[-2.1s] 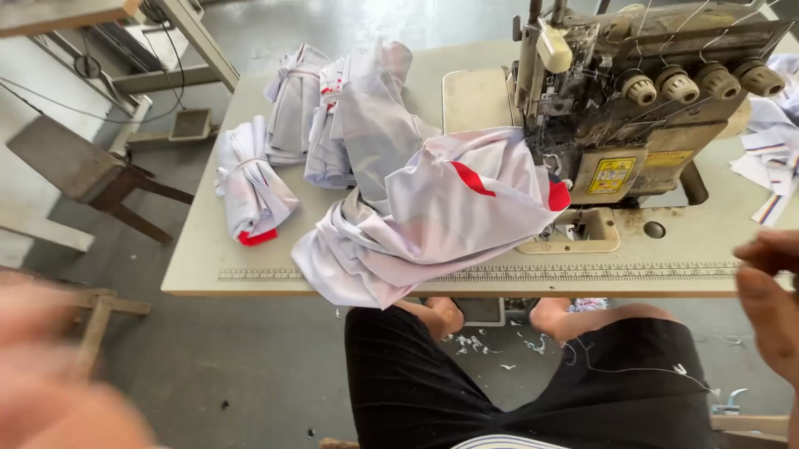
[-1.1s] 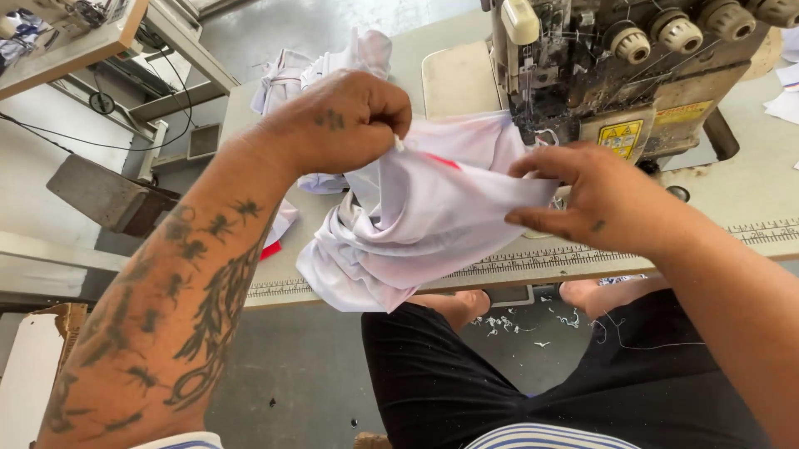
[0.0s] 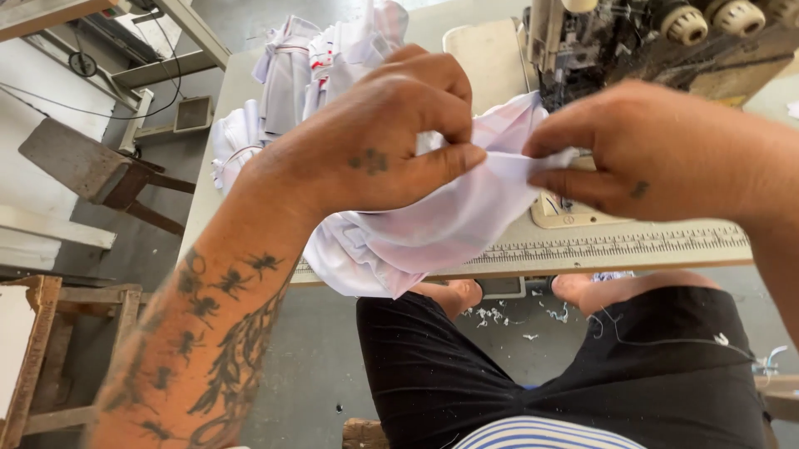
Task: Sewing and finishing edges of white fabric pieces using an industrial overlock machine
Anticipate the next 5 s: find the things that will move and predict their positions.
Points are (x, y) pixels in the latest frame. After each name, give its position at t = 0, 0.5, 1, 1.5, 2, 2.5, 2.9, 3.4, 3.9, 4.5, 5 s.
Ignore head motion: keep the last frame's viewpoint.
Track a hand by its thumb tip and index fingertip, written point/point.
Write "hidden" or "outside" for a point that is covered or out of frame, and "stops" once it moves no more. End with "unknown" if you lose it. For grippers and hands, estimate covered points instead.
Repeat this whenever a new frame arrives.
white garment with red trim: (437, 218) (457, 195) (482, 200) (466, 198) (446, 199) (449, 202) (441, 207) (471, 188) (488, 222) (490, 227) (494, 220)
left hand: (475, 157)/(445, 166) (446, 122)/(537, 97) (505, 166)/(507, 185) (509, 159)/(540, 158) (475, 155)/(511, 128) (442, 170)/(415, 187) (446, 154)/(429, 163) (473, 130)/(515, 85) (486, 178)/(498, 196) (480, 185)/(502, 194) (510, 175)/(521, 188)
right hand: (530, 177)/(521, 168) (548, 247)/(533, 234) (571, 267)/(560, 257) (563, 231)/(557, 223) (559, 187)/(557, 177) (560, 152)/(544, 143) (520, 171)/(505, 105) (585, 189)/(581, 170) (579, 290)/(559, 276) (583, 288)/(565, 284) (608, 264)/(601, 269)

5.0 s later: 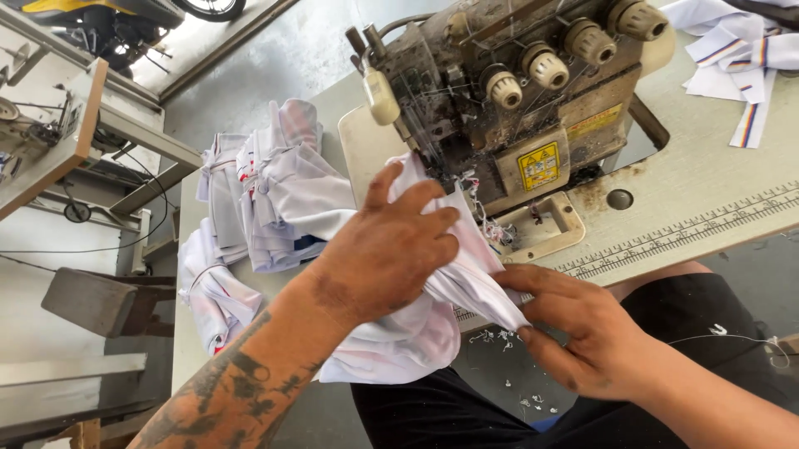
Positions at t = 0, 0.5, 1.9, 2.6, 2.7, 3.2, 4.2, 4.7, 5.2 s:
white garment with red trim: (418, 299) (399, 281) (400, 298) (410, 307) (409, 304) (406, 293) (400, 291) (398, 278) (389, 284)
left hand: (419, 253)/(435, 261) (390, 218)/(418, 202) (383, 237)/(445, 198) (405, 235)/(420, 254) (403, 238)/(421, 253) (399, 222)/(441, 210) (400, 200)/(420, 192) (376, 172)/(388, 150) (468, 314)/(404, 259)
right hand: (523, 328)/(524, 329) (489, 277)/(479, 271) (480, 289)/(466, 272) (495, 305)/(481, 286) (495, 306)/(482, 288) (476, 267)/(469, 258) (468, 232)/(462, 230) (503, 243)/(500, 224) (451, 296)/(426, 256)

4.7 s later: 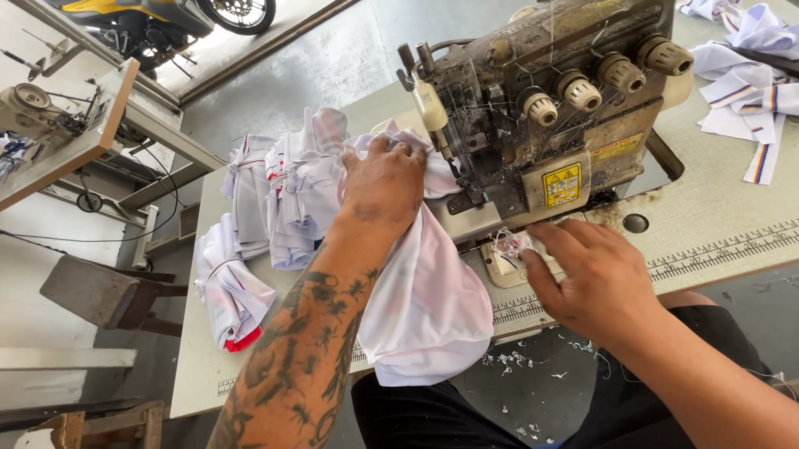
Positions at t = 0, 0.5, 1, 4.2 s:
white garment with red trim: (418, 281) (416, 282) (463, 288) hidden
bundle of white fabric pieces with red edge: (232, 284) (232, 284) (232, 284) (250, 318)
knotted white fabric tie strip: (216, 268) (216, 268) (216, 268) (254, 324)
left hand: (407, 178)/(419, 158) (490, 315)/(430, 260) (545, 363)/(503, 288) (292, 365)/(237, 340)
right hand: (529, 249)/(526, 232) (477, 296)/(453, 258) (539, 234)/(523, 229) (431, 369)/(399, 343)

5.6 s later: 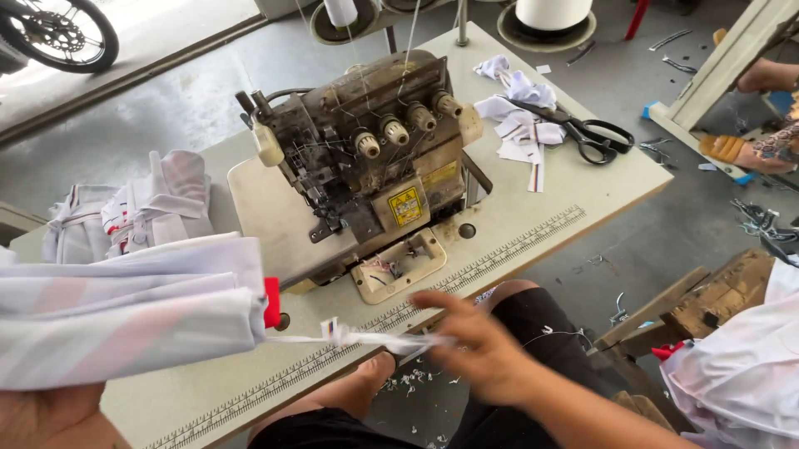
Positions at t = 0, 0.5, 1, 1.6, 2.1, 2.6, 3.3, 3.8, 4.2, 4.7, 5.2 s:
bundle of white fabric pieces with red edge: (131, 309) (119, 350) (196, 347) (158, 310) stops
knotted white fabric tie strip: (368, 338) (584, 176) hidden hidden hidden hidden hidden hidden hidden (507, 157) (507, 157)
white sleeve panel with red and blue stripes: hidden hidden hidden (175, 383) (177, 371) (202, 377) (104, 380) (204, 396) (164, 403) (174, 397) (160, 401)
white sleeve panel with red and blue stripes: hidden hidden hidden hidden hidden (95, 448) outside (150, 441) (159, 416) stops
left hand: outside/(25, 276) outside/(4, 274) (143, 367)/(127, 371) (79, 423)/(68, 428) (158, 401)/(156, 393) (186, 391)/(202, 383) outside (91, 391)/(98, 359) (243, 323)/(240, 283) (275, 313)/(263, 316) (285, 341)/(263, 355)
right hand: (427, 345)/(421, 343) (595, 101)/(598, 122) (407, 324)/(405, 298) (341, 326)/(332, 312) (342, 325)/(334, 313) (246, 376)/(228, 352) (221, 252)/(176, 258) (312, 358)/(306, 323) unknown

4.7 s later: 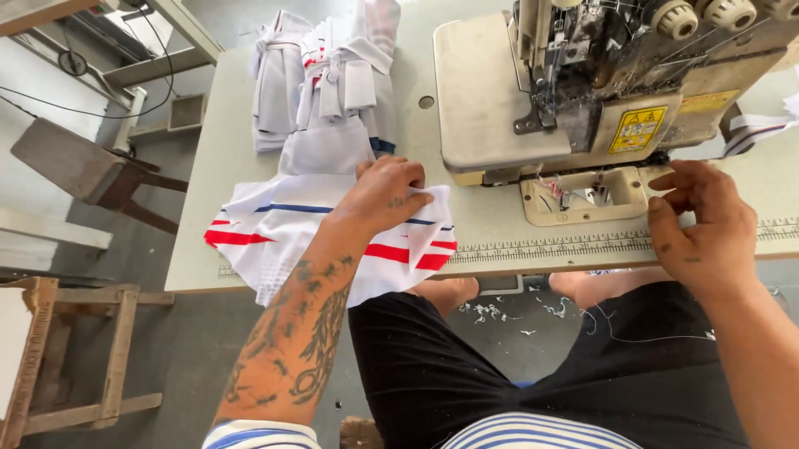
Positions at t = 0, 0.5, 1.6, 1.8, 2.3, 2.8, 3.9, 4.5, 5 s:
white sleeve panel with red and blue stripes: (327, 231) (341, 226) (782, 372) (760, 331) (732, 320) (762, 368) (576, 251) (537, 129) (571, 87)
left hand: (427, 196)/(414, 194) (458, 222)/(434, 226) (517, 329)/(520, 329) (460, 289)/(464, 283) (712, 325)/(665, 339) (779, 393)/outside (431, 251)/(434, 230) (271, 38)/(274, 23) outside
right hand: (660, 204)/(677, 165) (573, 270)/(582, 205) outside outside (773, 298)/(736, 286) (766, 360)/(739, 365) outside outside outside

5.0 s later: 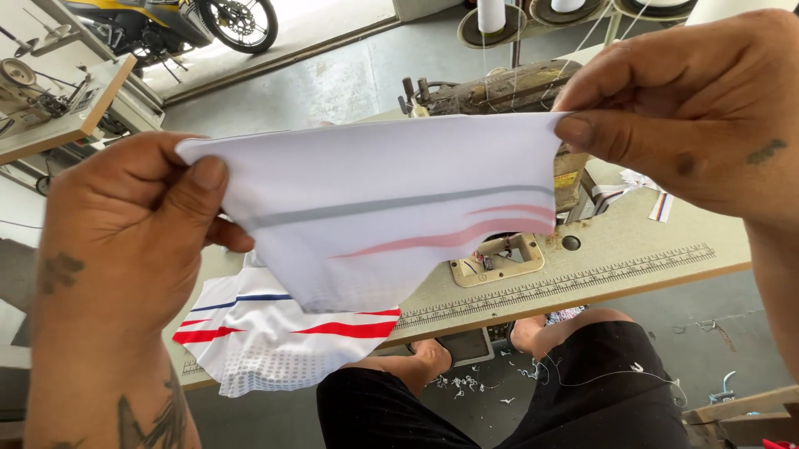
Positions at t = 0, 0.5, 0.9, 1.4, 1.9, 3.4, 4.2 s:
white sleeve panel with red and blue stripes: (381, 200) (385, 223) (396, 311) (432, 234) (430, 232) (434, 219) (437, 227)
left hand: (220, 158)/(231, 157) (248, 197)/(260, 193) (307, 269)/(292, 284) (419, 210)/(429, 190) (412, 220)/(424, 216) (441, 241)/(446, 207) (445, 235)/(446, 203)
right hand: (554, 124)/(559, 113) (535, 153)/(534, 139) (486, 254)/(486, 252) (467, 204)/(466, 199) (473, 221)/(462, 212) (477, 233)/(458, 211) (451, 261)/(481, 221)

